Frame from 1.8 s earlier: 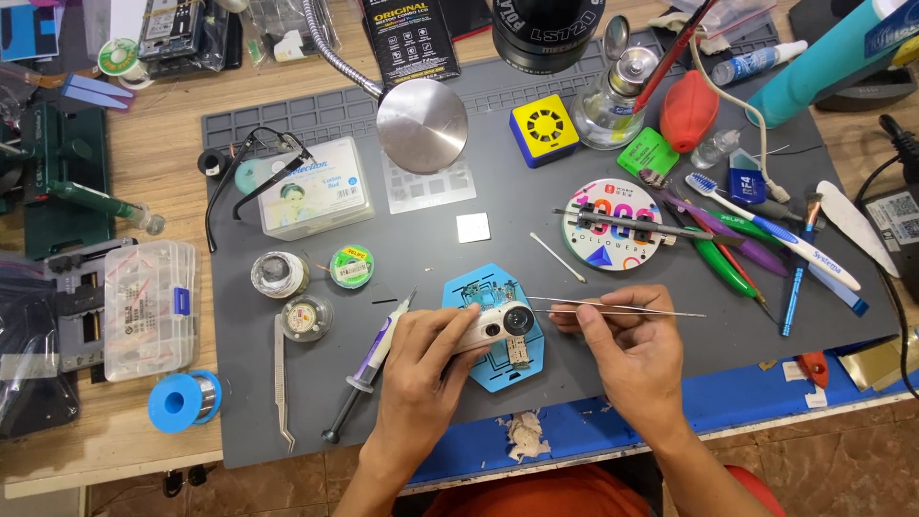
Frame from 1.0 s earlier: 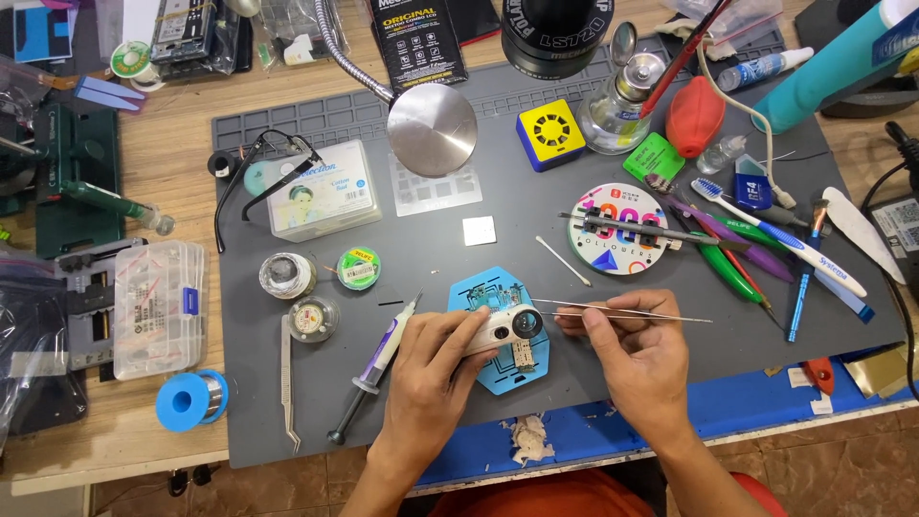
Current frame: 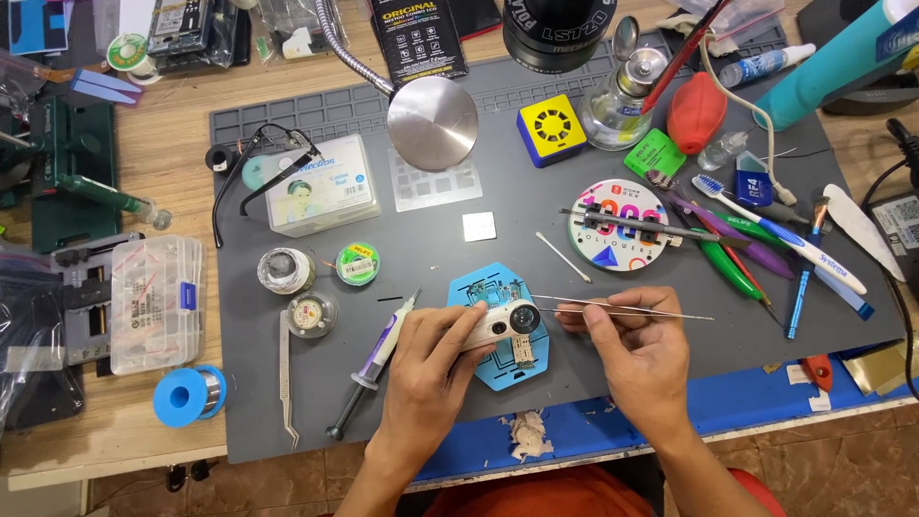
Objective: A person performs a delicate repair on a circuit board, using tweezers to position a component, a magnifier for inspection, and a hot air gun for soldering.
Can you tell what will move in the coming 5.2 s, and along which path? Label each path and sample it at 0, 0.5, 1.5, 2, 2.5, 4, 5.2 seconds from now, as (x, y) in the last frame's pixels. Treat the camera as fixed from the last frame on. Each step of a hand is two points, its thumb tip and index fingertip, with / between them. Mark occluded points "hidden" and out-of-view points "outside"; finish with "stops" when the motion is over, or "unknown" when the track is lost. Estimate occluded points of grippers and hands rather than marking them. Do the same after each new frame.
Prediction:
white handheld magnifier: (491, 327) (491, 326) (485, 332) (485, 332) (426, 323) (352, 329) (360, 313)
straight metal tweezers: (623, 309) (625, 310) (628, 310) (628, 310) (677, 297) (617, 306) (617, 306)
left hand: (486, 346)/(479, 303) (488, 344)/(481, 300) (482, 347)/(475, 307) (481, 349)/(474, 307) (444, 343)/(414, 306) (365, 355)/(341, 341) unknown
right hand: (591, 311)/(613, 303) (595, 310)/(618, 302) (596, 311)/(620, 303) (597, 313)/(621, 303) (653, 300)/(669, 283) (707, 294)/(718, 263) unknown

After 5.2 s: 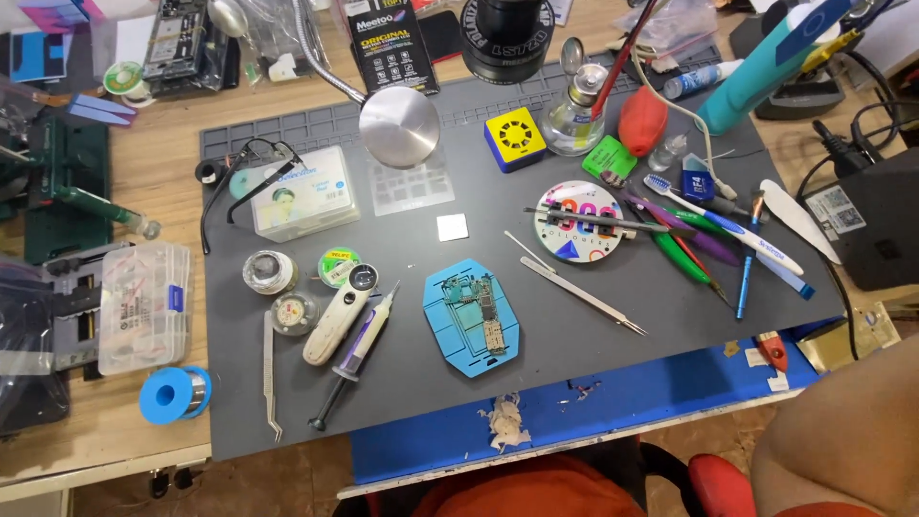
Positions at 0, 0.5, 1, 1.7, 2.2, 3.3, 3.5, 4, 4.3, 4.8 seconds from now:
black and teal hot air gun: hidden (740, 287) (569, 255) (557, 256) (559, 257) (552, 258) (548, 255) (562, 254) (556, 255) (549, 255)
flux syringe with purple label: (353, 359) (353, 359) (353, 359) (353, 359) (353, 359) (350, 360) (347, 372) (307, 366) (307, 370) (307, 356)

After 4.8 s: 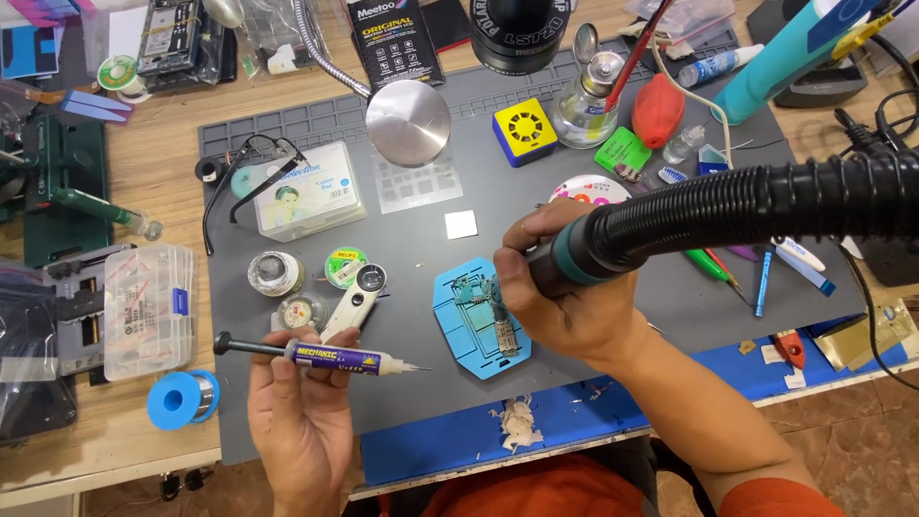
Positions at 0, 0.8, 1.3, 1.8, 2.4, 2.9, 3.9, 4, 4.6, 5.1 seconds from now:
flux syringe with purple label: (320, 356) (352, 323) (347, 325) (353, 332) (345, 333) stops
left hand: (282, 362)/(288, 337) (350, 326)/(341, 297) (340, 332)/(337, 311) (345, 339)/(354, 318) (335, 334)/(344, 314) (296, 364)/(351, 331) (289, 370)/(355, 332) stops

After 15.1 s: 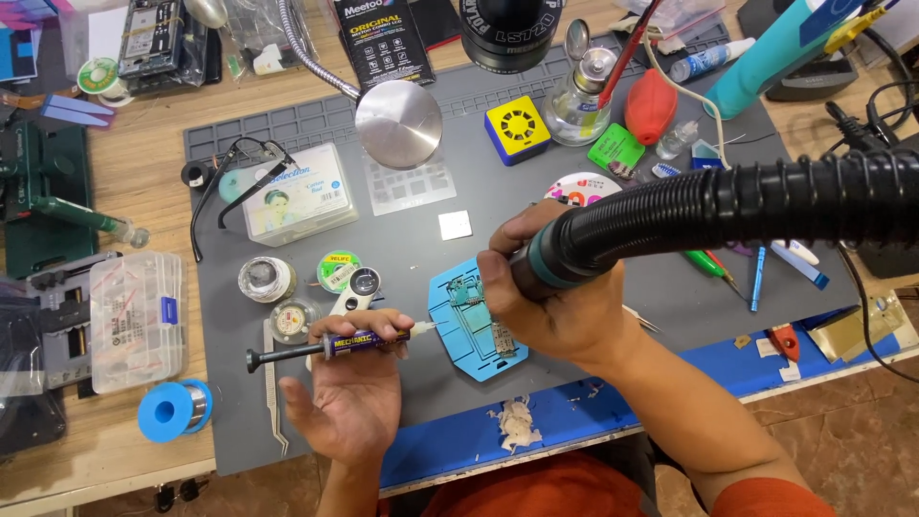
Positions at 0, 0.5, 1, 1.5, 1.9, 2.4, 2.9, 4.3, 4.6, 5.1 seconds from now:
black and teal hot air gun: (554, 254) (559, 253) (591, 254) (616, 252) (596, 250) (580, 254) (598, 253) stops
flux syringe with purple label: (343, 343) (343, 344) (344, 342) (333, 334) (386, 360) (395, 355) (366, 316) (403, 306) stops
left hand: (285, 379)/(352, 338) (284, 380)/(351, 339) (286, 378)/(351, 337) (344, 339)/(332, 295) (403, 364)/(383, 329) (411, 355)/(391, 324) (230, 333)/(351, 333) (315, 294)/(387, 325) stops
right hand: (486, 263)/(510, 238) (488, 263)/(510, 241) (507, 261)/(539, 230) (525, 256)/(565, 225) (509, 257)/(542, 228) (501, 263)/(534, 233) (512, 257)/(545, 227) stops

